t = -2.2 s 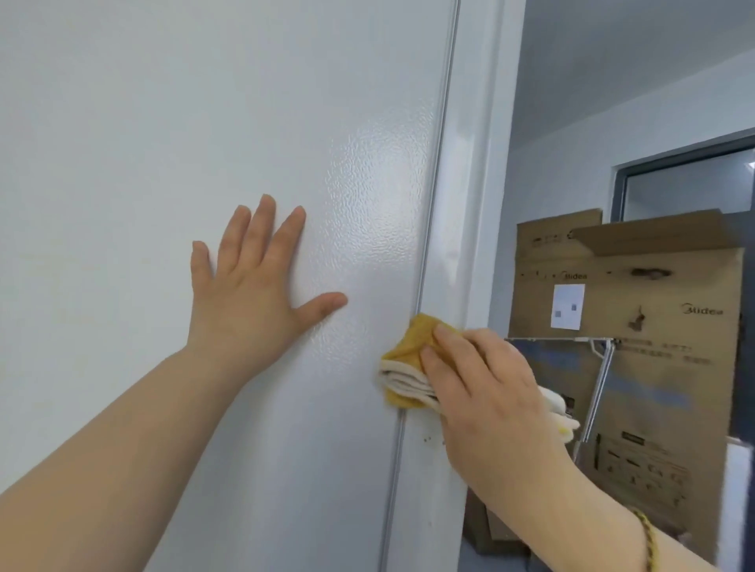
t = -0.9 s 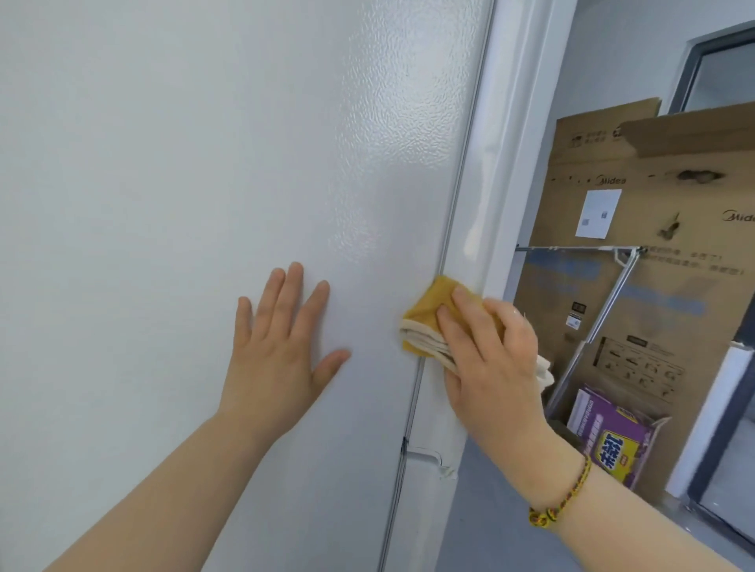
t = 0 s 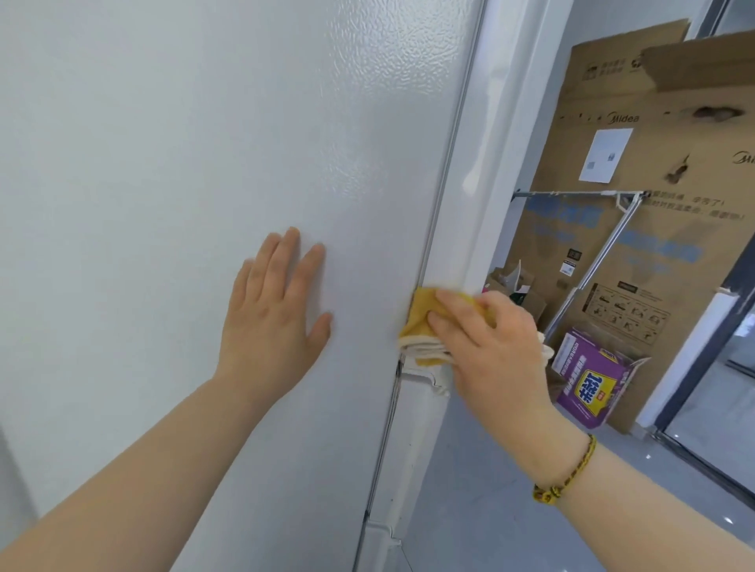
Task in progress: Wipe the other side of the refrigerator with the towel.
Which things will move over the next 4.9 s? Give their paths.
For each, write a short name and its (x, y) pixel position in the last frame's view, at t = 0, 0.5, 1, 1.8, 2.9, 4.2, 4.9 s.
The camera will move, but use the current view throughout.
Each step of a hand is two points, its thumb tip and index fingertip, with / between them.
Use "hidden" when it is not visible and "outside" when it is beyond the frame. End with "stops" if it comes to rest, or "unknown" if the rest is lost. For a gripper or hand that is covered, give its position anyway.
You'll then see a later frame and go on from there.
yellow towel with white trim: (451, 327) (429, 393) (429, 397) (407, 431) (410, 441) (396, 437) (379, 532)
left hand: (324, 307)/(306, 243) (328, 418)/(313, 362) (347, 426)/(318, 380) (340, 450)/(315, 411) (321, 463)/(302, 415) (318, 462)/(284, 416) (313, 465)/(284, 418)
right hand: (450, 327)/(434, 305) (430, 387)/(415, 372) (432, 390)/(415, 377) (418, 443)/(404, 421) (422, 453)/(408, 429) (399, 449)/(395, 426) (388, 538)/(372, 511)

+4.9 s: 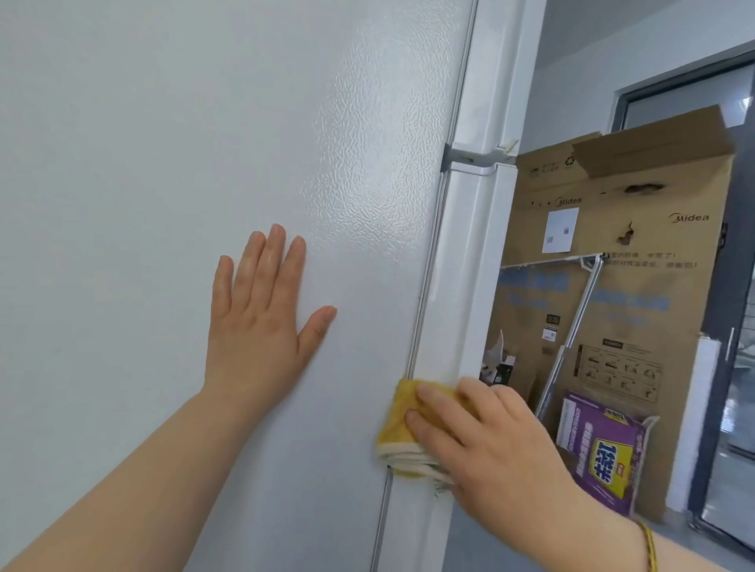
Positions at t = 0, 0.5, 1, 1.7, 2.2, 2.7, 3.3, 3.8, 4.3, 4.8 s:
yellow towel with white trim: (427, 432) (428, 478) outside outside outside outside outside outside outside outside
left hand: (329, 289)/(289, 234) (323, 414)/(289, 355) (323, 496)/(283, 429) (311, 510)/(277, 439) outside/(257, 541) outside outside outside outside outside
right hand: (444, 437)/(411, 402) (440, 519)/(421, 485) outside outside outside outside outside outside outside outside

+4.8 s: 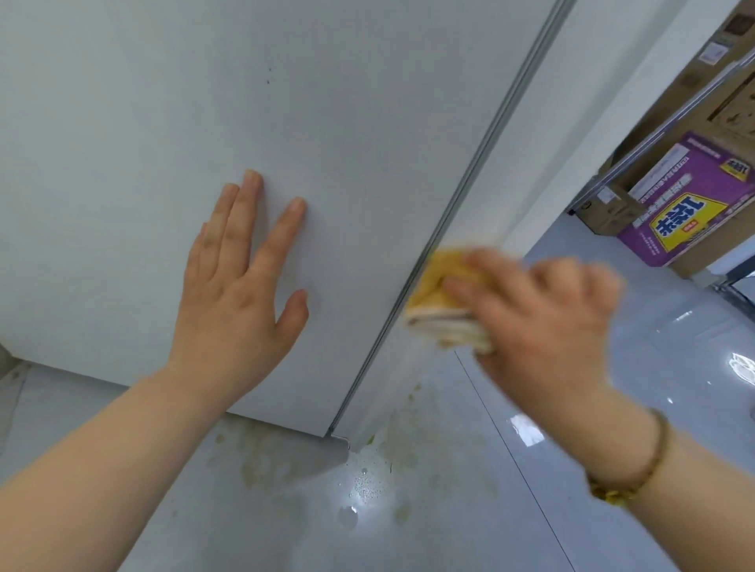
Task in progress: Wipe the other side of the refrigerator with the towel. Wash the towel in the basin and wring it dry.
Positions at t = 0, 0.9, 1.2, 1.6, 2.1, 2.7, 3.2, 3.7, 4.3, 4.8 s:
yellow towel with white trim: (462, 297) (360, 457) (338, 467) (314, 434) (141, 69) (309, 341) (257, 347) hidden hidden hidden
left hand: (297, 281)/(286, 192) (277, 367)/(271, 284) (294, 372)/(272, 282) (335, 411)/(340, 423) (238, 67)/(206, 57) (319, 341)/(348, 312) (265, 339)/(272, 337) unknown
right hand: (476, 286)/(456, 268) (343, 463)/(341, 429) (341, 484)/(329, 444) (325, 442)/(326, 405) (438, 278)/(512, 232) (434, 278)/(524, 237) (333, 336)/(322, 333) unknown

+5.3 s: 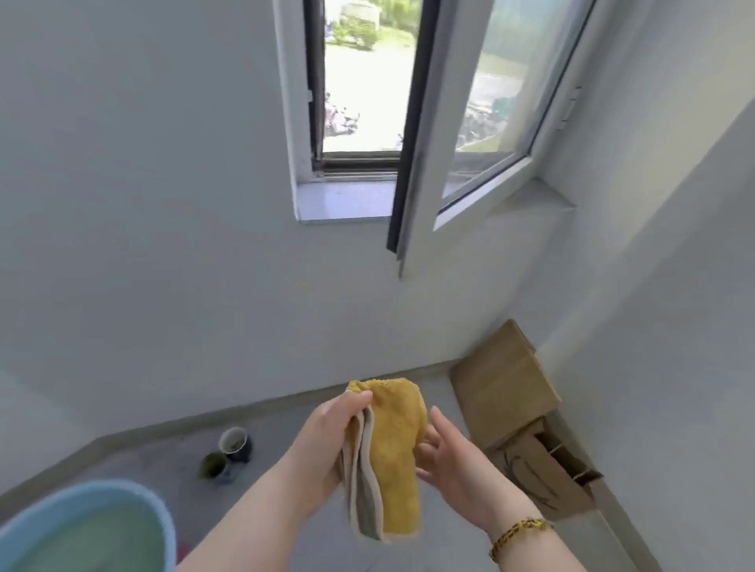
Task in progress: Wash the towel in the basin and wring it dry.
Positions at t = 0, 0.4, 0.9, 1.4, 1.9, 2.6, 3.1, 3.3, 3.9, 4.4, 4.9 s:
yellow towel with white trim: (385, 455) (125, 564) outside outside outside outside outside outside outside outside outside
left hand: (372, 391)/(399, 407) (89, 548)/(79, 525) outside outside outside outside outside outside outside outside outside
right hand: (420, 404)/(384, 419) (148, 501)/(145, 501) outside outside outside outside outside outside outside outside outside

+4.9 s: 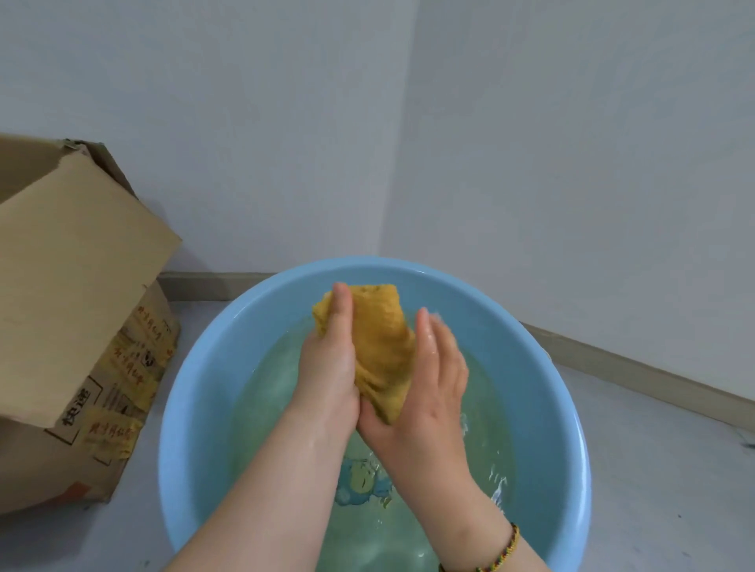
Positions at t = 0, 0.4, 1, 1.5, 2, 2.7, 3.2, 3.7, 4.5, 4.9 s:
yellow towel with white trim: (377, 346) (371, 385) (393, 385) (385, 368) (353, 367) (395, 365) (391, 349) (449, 348) (579, 409) (572, 445)
left hand: (340, 276)/(378, 305) (374, 319)/(403, 330) (372, 371)/(388, 353) (371, 303)/(343, 333) (352, 297)/(347, 309) (376, 291)/(398, 311) (417, 325)/(381, 293) (402, 295)/(434, 319) (513, 369)/(500, 350) (527, 414)/(515, 394)
right hand: (353, 392)/(410, 304) (391, 367)/(388, 346) (386, 390)/(383, 398) (414, 395)/(418, 367) (342, 388)/(349, 377) (357, 391)/(377, 392) (389, 333)/(411, 313) (487, 293)/(491, 304) (598, 352)/(594, 360) (592, 393)/(587, 401)

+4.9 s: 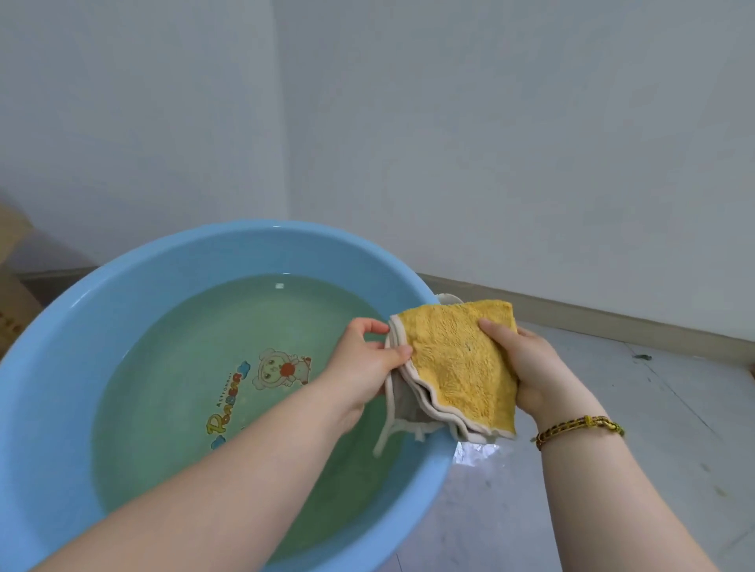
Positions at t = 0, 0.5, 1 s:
yellow towel with white trim: (453, 369) (445, 379) (441, 380)
left hand: (410, 348)/(395, 330) (443, 358)/(422, 310) (401, 309)/(409, 303)
right hand: (469, 319)/(468, 328) (418, 319)/(439, 293) (448, 307)/(454, 291)

